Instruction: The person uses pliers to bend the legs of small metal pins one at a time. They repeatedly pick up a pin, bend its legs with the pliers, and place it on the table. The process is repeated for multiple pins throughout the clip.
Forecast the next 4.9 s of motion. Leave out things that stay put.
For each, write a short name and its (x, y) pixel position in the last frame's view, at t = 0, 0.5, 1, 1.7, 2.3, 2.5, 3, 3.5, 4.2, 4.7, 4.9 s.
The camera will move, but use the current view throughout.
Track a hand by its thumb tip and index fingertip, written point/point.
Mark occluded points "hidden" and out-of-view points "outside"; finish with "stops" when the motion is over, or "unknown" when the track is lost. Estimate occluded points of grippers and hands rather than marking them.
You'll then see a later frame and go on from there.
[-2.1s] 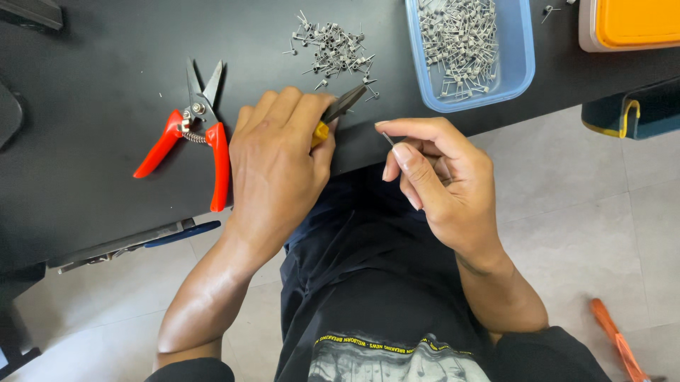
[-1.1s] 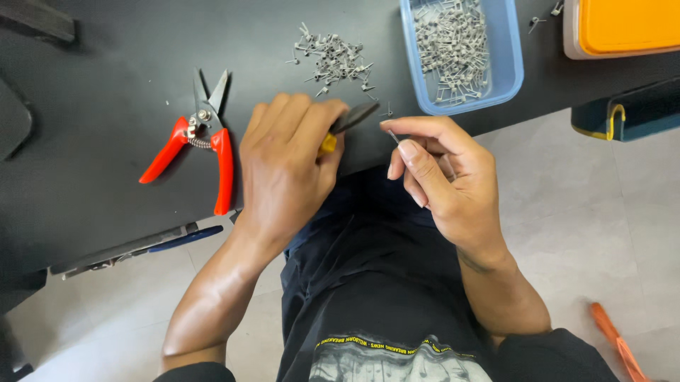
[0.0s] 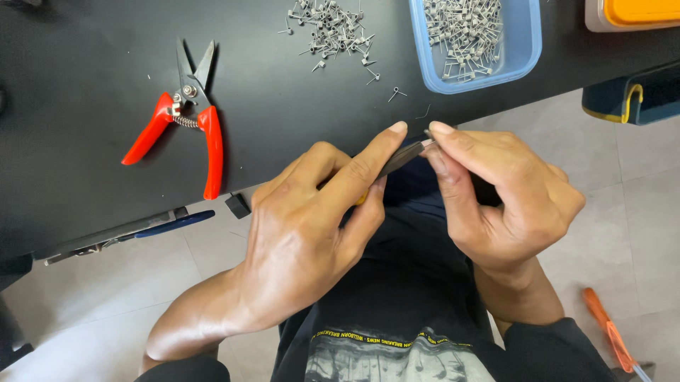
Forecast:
yellow-handled pliers: (380, 172) (395, 187) (393, 203) (386, 201) (415, 204) (403, 207) (410, 203) (163, 146) (415, 207) (463, 206) (463, 205)
red-handled snips: (188, 98) (188, 98) (188, 98) (188, 98) (188, 98) (188, 98) (188, 98) (188, 98) (423, 201) (512, 193) (514, 191)
black-handled thin metal rod tool: (462, 167) (475, 181) (468, 180) (469, 183) (477, 195) (476, 193) (480, 186) (531, 198) (529, 185) (558, 169) (559, 167)
small coiled metal pin: (429, 141) (447, 158) (455, 167) (465, 164) (471, 176) (471, 177) (473, 176) (531, 184) (548, 166) hidden hidden
left hand: (372, 174)/(395, 132) (384, 184)/(410, 144) (386, 201)/(413, 165) (376, 190)/(404, 161) (400, 197)/(432, 167) (389, 197)/(421, 171) (387, 187)/(426, 162) (237, 159)/(142, 107) (413, 251)/(421, 188) (503, 244)/(490, 177) (506, 242)/(494, 177)
right hand: (436, 145)/(445, 135) (458, 160)/(463, 150) (465, 172)/(468, 158) (483, 178)/(478, 164) (485, 172)/(480, 180) (481, 168)/(463, 183) (486, 171)/(494, 173) (550, 189)/(552, 188) (557, 166)/(552, 174) (583, 165)/(557, 166) (584, 163)/(558, 167)

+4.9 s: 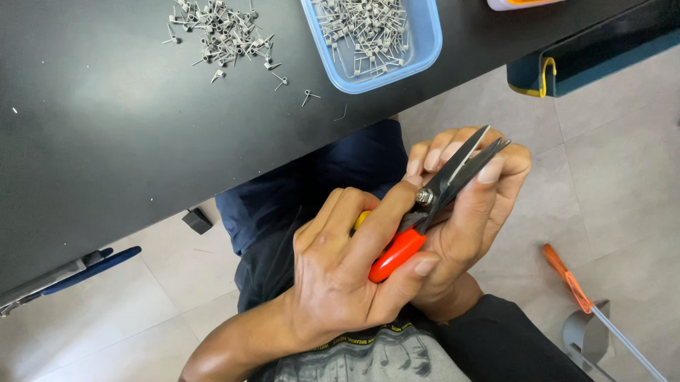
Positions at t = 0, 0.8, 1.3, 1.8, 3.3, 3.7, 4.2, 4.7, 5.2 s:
yellow-handled pliers: (385, 221) (97, 200) (238, 148) (264, 143) (297, 197) (311, 211) (309, 233) (311, 223) (328, 214)
red-handled snips: (428, 203) (114, 145) (105, 129) stops
black-handled thin metal rod tool: (469, 172) (420, 155) (315, 188) (330, 155) (376, 178) (385, 184) (392, 217) (383, 197) (385, 202)
small coiled metal pin: (308, 94) (308, 94) (308, 94) hidden (347, 159) (360, 164) (379, 198) (379, 177) (379, 183)
left hand: (428, 257)/(414, 185) (164, 169)/(83, 147) (243, 146)/(242, 127) (262, 144)/(257, 129) (294, 203)/(304, 156) (308, 218)/(313, 171) (308, 228)/(326, 190) (291, 216)/(320, 187) (300, 206)/(332, 174)
right hand: (488, 167)/(469, 171) (419, 136)/(419, 96) (306, 188)/(303, 108) (328, 155)/(308, 110) (354, 166)/(360, 150) (367, 176)/(377, 157) (390, 192)/(382, 201) (394, 191)/(394, 177) (391, 184)/(398, 183)

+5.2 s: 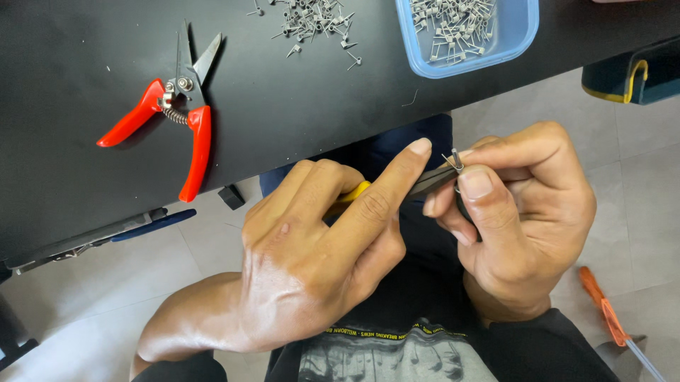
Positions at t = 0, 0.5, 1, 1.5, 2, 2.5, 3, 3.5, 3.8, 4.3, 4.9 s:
yellow-handled pliers: (402, 190) (390, 198) (382, 197) (344, 75) (370, 146) (384, 167) (393, 166) (395, 187) (389, 185) (406, 176) (389, 186)
black-handled thin metal rod tool: (460, 186) (461, 192) (476, 183) (488, 103) (423, 145) (469, 138) (482, 153) (473, 178) (468, 173) (467, 172) (466, 179)
small coiled metal pin: (357, 60) (357, 60) (357, 60) (388, 79) (421, 100) (457, 122) (452, 133) (462, 155) (457, 151) (464, 149) (460, 159)
left hand: (371, 180)/(416, 149) (356, 183)/(407, 158) (354, 186)/(400, 156) (347, 73)/(352, 46) (404, 108)/(397, 109) (386, 144)/(405, 106) (382, 162)/(411, 118) (392, 181)/(420, 143) (394, 185)/(415, 137) (388, 169)/(426, 133) (375, 174)/(412, 144)
right hand: (471, 167)/(476, 168) (464, 162)/(453, 174) (484, 165)/(493, 166) (498, 90)/(508, 33) (425, 135)/(405, 101) (470, 122)/(452, 106) (464, 143)/(468, 118) (483, 156)/(478, 151) (478, 154)/(471, 150) (484, 156)/(477, 150) (473, 145)/(454, 164)

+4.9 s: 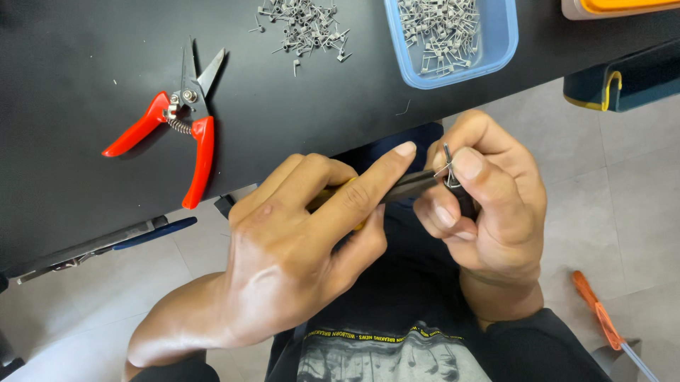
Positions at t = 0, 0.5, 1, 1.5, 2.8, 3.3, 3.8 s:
yellow-handled pliers: (382, 192) (370, 191) (165, 116) outside (294, 209) (319, 184) (344, 197)
black-handled thin metal rod tool: (454, 184) (464, 175) (474, 96) (424, 138) (364, 200) (404, 155) (419, 169)
small coiled metal pin: hidden hidden hidden hidden hidden (379, 141) (393, 155)
bunch of small metal pins: (307, 24) (307, 24) (307, 24) (305, 19) (305, 67) stops
left hand: (369, 181)/(403, 153) (356, 181)/(390, 149) (176, 121)/(156, 91) (268, 34)/(274, 23) (281, 181)/(307, 180) (322, 193)/(330, 146) (341, 200)/(349, 159)
right hand: (459, 153)/(442, 171) (475, 159)/(474, 165) (481, 84)/(479, 39) (425, 134)/(406, 104) (350, 185)/(324, 172) (383, 147)/(393, 134) (404, 163)/(413, 146)

